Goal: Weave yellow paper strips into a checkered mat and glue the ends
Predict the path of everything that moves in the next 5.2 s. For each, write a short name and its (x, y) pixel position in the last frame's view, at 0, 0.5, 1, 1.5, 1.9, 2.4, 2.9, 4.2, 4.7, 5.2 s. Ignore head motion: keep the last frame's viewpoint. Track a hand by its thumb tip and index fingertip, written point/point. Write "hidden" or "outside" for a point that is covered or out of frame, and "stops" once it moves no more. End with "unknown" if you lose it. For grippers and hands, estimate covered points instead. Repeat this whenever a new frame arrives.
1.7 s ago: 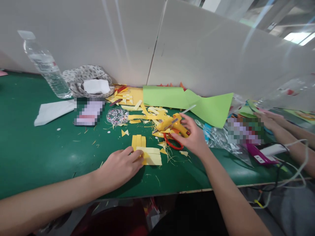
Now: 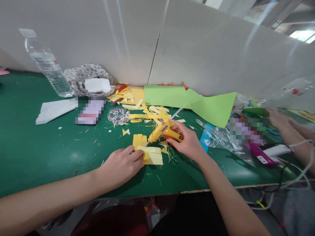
yellow hot glue gun: (164, 130) (164, 131) (162, 131) (163, 132) (172, 124) (176, 125) stops
left hand: (140, 164)/(140, 162) (141, 163)/(140, 161) (139, 164)/(141, 162) (140, 163)/(140, 161) (141, 162)/(140, 161) (141, 163)/(143, 158) (141, 162)/(140, 161) (141, 162)/(143, 158) (142, 162)/(144, 157) (143, 162)/(146, 157)
right hand: (169, 139)/(168, 120) (168, 139)/(167, 121) (168, 139)/(167, 121) (168, 140)/(166, 122) (172, 131)/(176, 117) (165, 152)/(158, 150) (151, 158)/(143, 153) (155, 147)/(147, 140) (169, 134)/(164, 135) (193, 121)/(202, 119)

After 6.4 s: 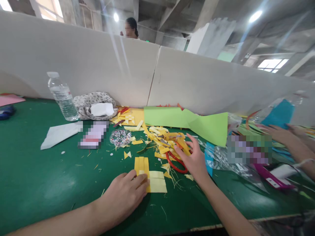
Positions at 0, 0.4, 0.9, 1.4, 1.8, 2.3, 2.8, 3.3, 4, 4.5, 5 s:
yellow hot glue gun: (178, 141) (178, 142) (189, 140) (192, 153) (189, 158) (180, 164) (169, 167) (168, 168) (168, 167) (167, 168) (170, 168)
left hand: (146, 190)/(148, 184) (145, 189)/(147, 184) (145, 188)/(146, 185) (146, 183)/(142, 182) (146, 181)/(141, 182) (143, 179)/(142, 181) stops
right hand: (176, 146)/(187, 134) (178, 148)/(188, 133) (187, 149)/(200, 127) (195, 159)/(210, 135) (189, 163)/(203, 139) (181, 169)/(192, 145) (174, 173)/(177, 148) (175, 173)/(177, 149) (176, 172)/(175, 149) (177, 172)/(174, 149) (179, 172)/(180, 150)

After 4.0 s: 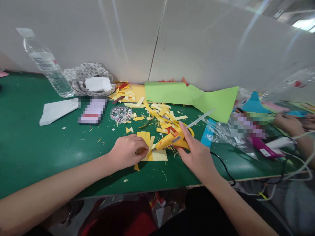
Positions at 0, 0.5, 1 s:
right hand: (179, 144)/(180, 122) (180, 144)/(180, 122) (182, 143)/(187, 121)

